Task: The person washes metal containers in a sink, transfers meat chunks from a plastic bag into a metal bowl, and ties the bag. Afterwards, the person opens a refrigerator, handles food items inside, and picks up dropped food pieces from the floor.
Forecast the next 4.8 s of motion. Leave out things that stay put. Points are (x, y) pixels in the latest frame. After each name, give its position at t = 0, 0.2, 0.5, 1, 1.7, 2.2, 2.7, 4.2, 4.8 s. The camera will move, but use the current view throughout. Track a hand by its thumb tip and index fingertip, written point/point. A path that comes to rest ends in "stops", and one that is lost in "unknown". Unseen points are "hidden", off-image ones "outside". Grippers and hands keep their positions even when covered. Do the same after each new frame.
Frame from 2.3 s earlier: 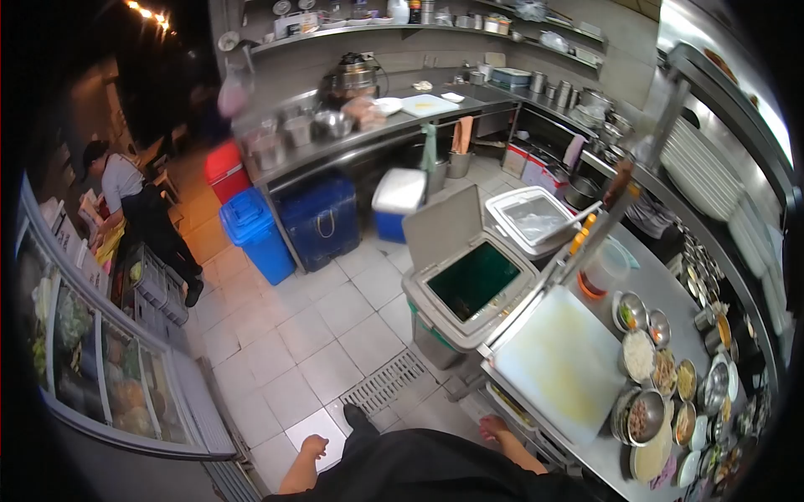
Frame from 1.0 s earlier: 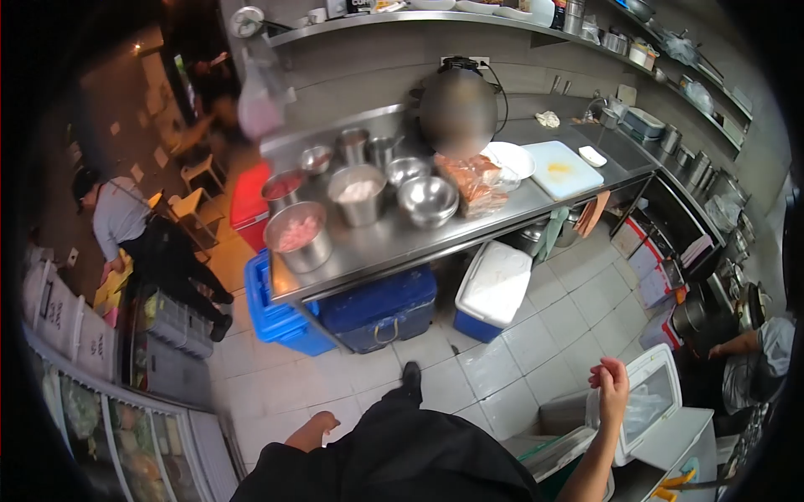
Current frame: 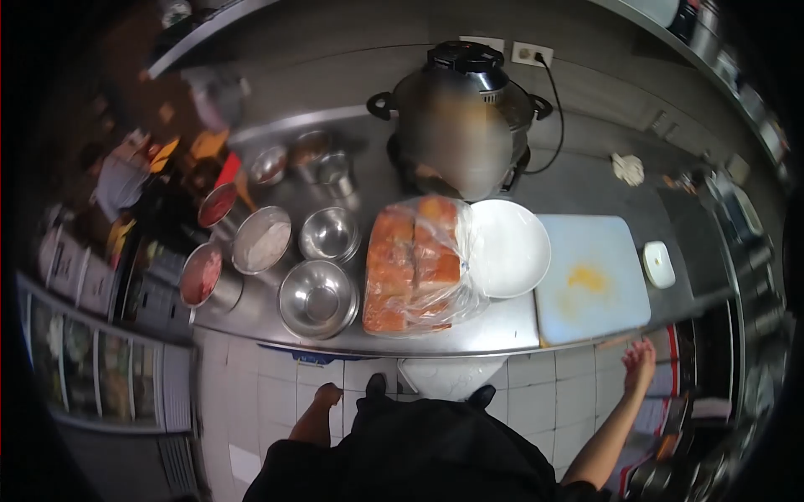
small white square dish: (658, 264) (658, 264) (656, 262) (618, 255) (272, 425) (196, 369) (149, 320) (190, 192) (224, 158)
left hand: (343, 389)/(338, 397) (385, 427)/(382, 431) (422, 448)/(418, 444) (409, 440)/(405, 437) (276, 454)/(280, 457) (182, 384)/(190, 379) (146, 337)/(148, 329) (181, 194)/(188, 190) (218, 159)/(226, 156)
right hand: (648, 341)/(645, 335) (668, 283)/(661, 287) (658, 274)/(653, 274) (633, 271)/(631, 254) (288, 417)/(285, 408) (212, 363)/(213, 359) (159, 310)/(163, 307) (207, 258)/(211, 260) (214, 250)/(218, 254)

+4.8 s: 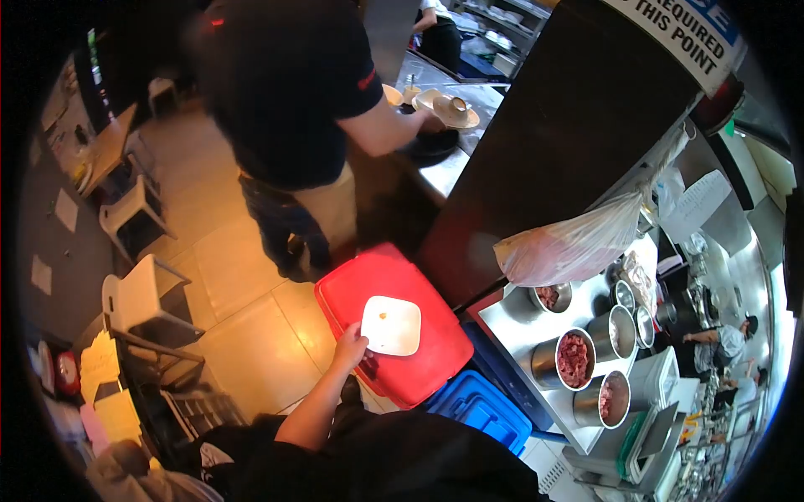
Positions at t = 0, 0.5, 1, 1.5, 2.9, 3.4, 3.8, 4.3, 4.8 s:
small white square dish: (391, 325) (405, 314) (405, 318) (403, 282) hidden hidden hidden hidden hidden
left hand: (366, 335)/(365, 320) (378, 320)/(379, 313) (378, 318)/(381, 315) (372, 285)/(377, 286) (415, 204)/(424, 207) (482, 399)/(484, 394) (534, 459)/(533, 455) (573, 487)/(569, 484) (618, 424)/(611, 414)
right hand: (468, 431)/(467, 429) (470, 442)/(468, 441) (640, 257)/(638, 242) (625, 90)/(622, 80) (636, 124)/(632, 109) (533, 479)/(531, 472) outside outside (613, 458)/(611, 456)

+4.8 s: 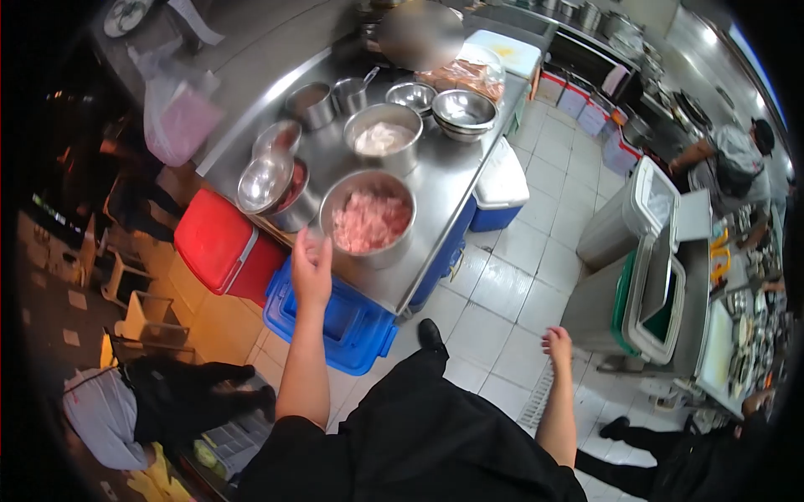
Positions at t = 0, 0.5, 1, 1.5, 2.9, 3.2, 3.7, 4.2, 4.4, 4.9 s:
shallow steel bowl: (464, 109) (464, 109) (464, 109) (464, 109) (451, 87) (521, 89) (518, 61) (509, 47) stops
cylindrical steel container: (310, 104) (310, 104) (310, 104) (310, 104) (308, 103) (305, 114) (309, 87) (494, 86) (527, 101) (543, 71)
left hand: (329, 240)/(306, 226) (318, 238)/(308, 218) (309, 180)/(299, 190) (315, 260)/(310, 270) (330, 90)/(311, 91) (329, 92)/(315, 101) (335, 68)/(329, 72) (524, 75)/(512, 62) (548, 97)/(539, 83) (545, 139)/(532, 134)
right hand: (550, 328)/(547, 326) (543, 316)/(542, 319) (533, 138)/(528, 137) (443, 65)/(439, 63) (466, 58)/(469, 63) (528, 67)/(526, 70) (533, 55)/(531, 60) (548, 64)/(525, 73) (560, 82)/(552, 101) (566, 68)/(561, 72)

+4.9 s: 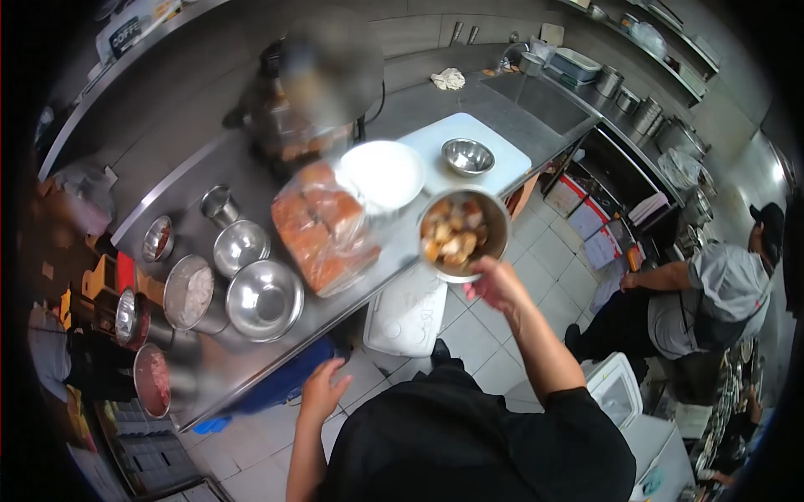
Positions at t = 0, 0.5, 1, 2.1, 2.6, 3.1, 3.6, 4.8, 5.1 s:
cylindrical steel container: (462, 233) (485, 112) (469, 125) (533, 144) (572, 221) (545, 145) (539, 116) (521, 81) (523, 83)
blue sponge: hidden hidden hidden hidden hidden (539, 55) (539, 55) (539, 57) (523, 88)
left hand: (350, 377)/(341, 359) (401, 401)/(394, 401) (403, 349)/(400, 357) (401, 363)/(397, 370) (511, 259)/(508, 262) (542, 129)/(538, 131) (533, 104)/(533, 104) (523, 71)/(522, 74) (525, 72)/(522, 74)
right hand: (475, 260)/(467, 262) (510, 130)/(529, 108) (496, 137)/(506, 112) (539, 155)/(535, 157) (586, 224)/(580, 231) (572, 132)/(564, 135) (547, 80)/(544, 77) (539, 58)/(536, 56) (525, 89)/(518, 86)

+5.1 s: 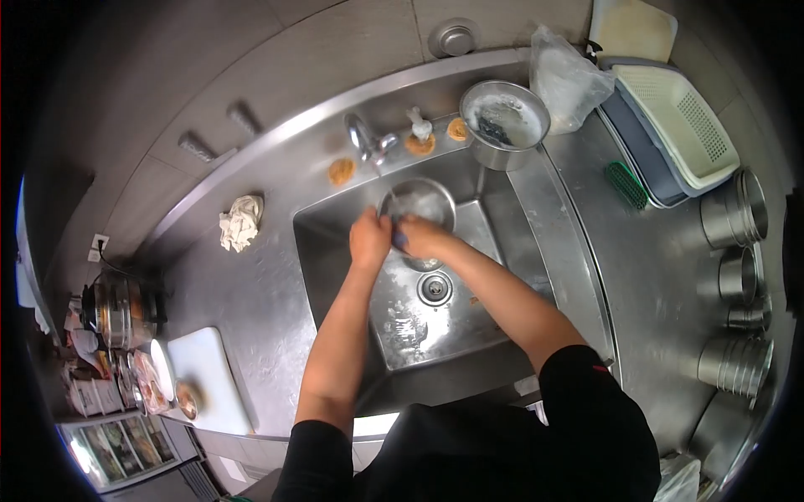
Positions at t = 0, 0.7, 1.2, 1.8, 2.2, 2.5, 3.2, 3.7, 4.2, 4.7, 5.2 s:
cylindrical steel container: (418, 213) (411, 232) (396, 248) (397, 262) (406, 265) (408, 232) (410, 221) (412, 226) (394, 215) (396, 229) (390, 246)
blue sponge: (400, 236) (400, 261) (400, 279) (386, 287) (401, 224) (441, 175) (509, 120) stops
left hand: (385, 213)/(378, 217) (379, 229)/(372, 233) (366, 231)/(357, 233) (367, 252)/(364, 246) (376, 251)/(375, 244) (383, 216)/(383, 203) (395, 205)/(393, 194) (405, 203)/(402, 192) (377, 201)/(401, 229) (344, 228)/(366, 220) (371, 197)/(369, 219)
right hand: (402, 241)/(396, 224) (403, 246)/(404, 239) (410, 281)/(402, 272) (396, 296)/(392, 291) (406, 234)/(397, 216) (438, 187)/(442, 162) (413, 164)/(414, 150) (429, 204)/(435, 192) (404, 203)/(398, 194) (419, 184)/(401, 191) (375, 212)/(380, 213)

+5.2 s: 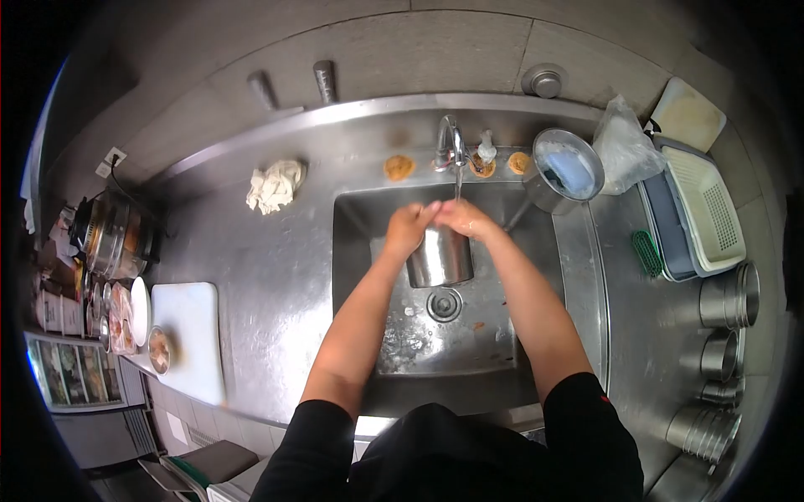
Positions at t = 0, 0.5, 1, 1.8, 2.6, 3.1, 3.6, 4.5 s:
cylindrical steel container: (438, 254) (455, 253) (434, 229) (434, 244) (437, 245) (448, 248) (447, 246) (441, 245)
left hand: (438, 202)/(426, 222) (458, 188)/(454, 196) (301, 206)/(298, 198) (316, 298)/(302, 280) (375, 310)/(374, 308) (350, 301)/(339, 312) stops
right hand: (432, 217)/(434, 219) (443, 223)/(448, 227) (424, 206)/(435, 209) (433, 218)/(439, 223) (433, 246)/(441, 246) (438, 255)/(444, 254) (439, 254)/(442, 252) (444, 230)/(450, 232)

